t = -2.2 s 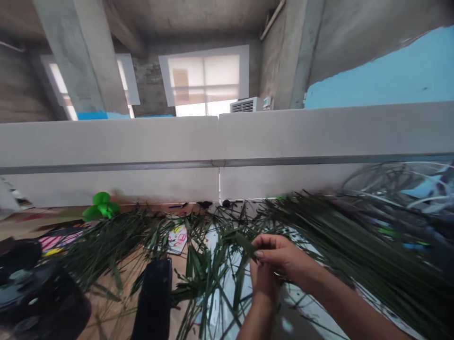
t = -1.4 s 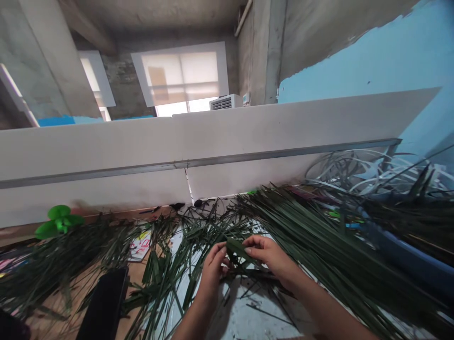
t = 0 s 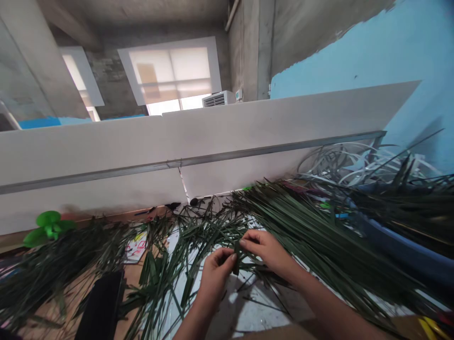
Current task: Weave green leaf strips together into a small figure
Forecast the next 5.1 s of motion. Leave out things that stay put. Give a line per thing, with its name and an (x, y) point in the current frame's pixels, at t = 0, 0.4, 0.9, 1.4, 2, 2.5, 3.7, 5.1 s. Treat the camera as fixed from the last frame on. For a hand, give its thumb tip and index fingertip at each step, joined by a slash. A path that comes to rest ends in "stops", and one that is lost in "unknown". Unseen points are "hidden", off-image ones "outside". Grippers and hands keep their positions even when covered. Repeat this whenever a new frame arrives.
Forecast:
green woven leaf figure: (238, 251) (232, 254) (230, 252) (237, 254) (239, 257) (240, 257) (243, 259) (248, 265)
pink utility knife: hidden (268, 266) (267, 252) (274, 256) stops
left hand: (239, 254)/(237, 257) (232, 252)/(227, 254) (231, 251)/(224, 257) (234, 253)/(229, 256) (236, 255)/(230, 259) (237, 256)/(231, 258) (240, 255)/(236, 262) (249, 261)/(246, 270)
right hand: (242, 243)/(245, 249) (283, 272)/(270, 271) (269, 251)/(265, 253) (252, 257)/(252, 270) (252, 257)/(256, 272) (251, 258)/(255, 272) stops

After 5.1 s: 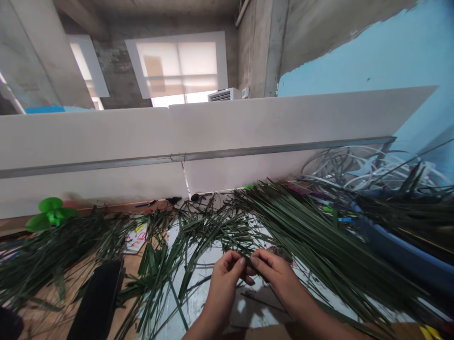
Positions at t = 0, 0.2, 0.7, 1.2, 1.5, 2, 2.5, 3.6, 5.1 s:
green woven leaf figure: (248, 262) (250, 262) (247, 253) (252, 254) (252, 255) (250, 255) (250, 258) (233, 264) (231, 263)
left hand: (249, 258)/(246, 266) (247, 255)/(244, 264) (238, 251)/(235, 255) (247, 259)/(245, 254) (248, 262)/(249, 259) (249, 262)/(245, 261) (249, 261)/(244, 261) (218, 241)/(215, 242) (221, 243)/(220, 237)
right hand: (249, 256)/(252, 271) (255, 248)/(256, 261) (259, 256)/(252, 243) (255, 258)/(251, 253) (254, 259)/(250, 252) (252, 257)/(254, 251) (250, 254)/(251, 255) (245, 263)/(244, 266) (253, 260)/(245, 266)

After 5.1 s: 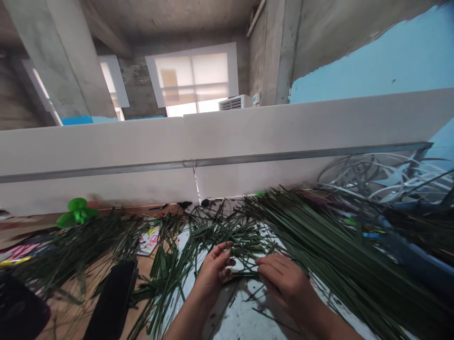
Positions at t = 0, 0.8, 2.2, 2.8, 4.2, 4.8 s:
green woven leaf figure: (243, 273) (250, 259) (249, 262) (250, 263) stops
left hand: (232, 250)/(231, 245) (244, 261)/(242, 255) (247, 264)/(244, 257) stops
right hand: (266, 272)/(257, 277) (265, 262)/(258, 262) (264, 267)/(251, 262) (263, 269)/(253, 267) stops

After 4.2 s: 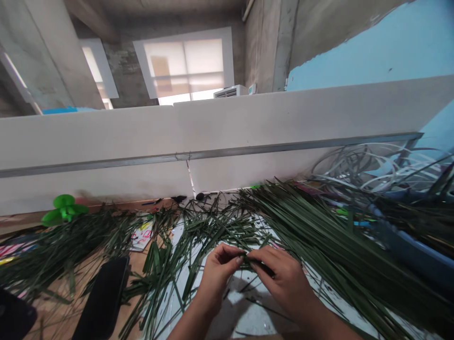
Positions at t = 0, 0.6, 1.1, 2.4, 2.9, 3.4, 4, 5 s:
left hand: (246, 259)/(240, 254) (244, 258)/(239, 253) (248, 257)/(246, 257) (250, 260)/(247, 257) (247, 258)/(244, 255) (246, 258)/(244, 256) (245, 260)/(244, 257) (249, 264)/(248, 262)
right hand: (255, 263)/(248, 263) (253, 263)/(248, 263) (254, 254)/(248, 250) (251, 260)/(246, 255) (248, 262)/(250, 261) (251, 254)/(250, 261) (249, 259)/(249, 262) (252, 262)/(253, 270)

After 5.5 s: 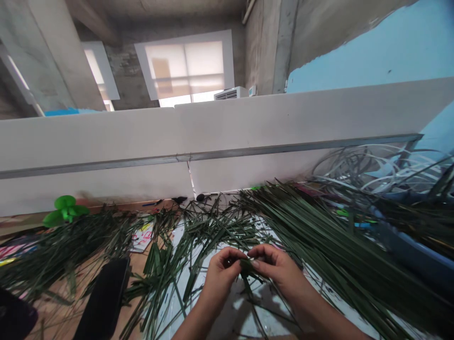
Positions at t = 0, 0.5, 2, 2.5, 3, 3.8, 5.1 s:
green woven leaf figure: (246, 265) (245, 259) stops
left hand: (247, 262)/(245, 260) (242, 253)/(238, 250) (243, 254)/(240, 250) (244, 256)/(241, 252) (245, 259)/(240, 252) stops

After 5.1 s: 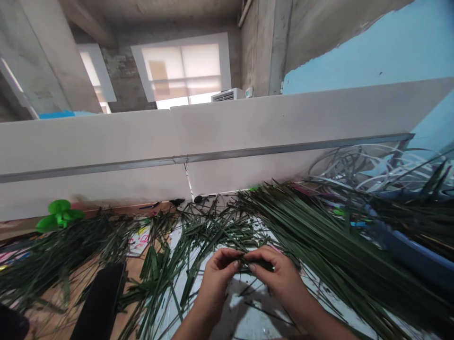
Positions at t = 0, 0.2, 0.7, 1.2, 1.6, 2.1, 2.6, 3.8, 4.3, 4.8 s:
green woven leaf figure: (243, 262) (243, 262) (247, 260) (244, 261) (245, 259) (245, 263) (246, 262) (247, 260) (247, 258) (242, 249)
right hand: (252, 264)/(244, 261) (251, 262)/(245, 261) (254, 258)/(249, 254) (252, 262)/(246, 261) (253, 260)/(251, 266) (252, 262)/(252, 270) (252, 260)/(251, 265) (253, 255)/(248, 258) (256, 254)/(252, 258) (256, 254)/(251, 244)

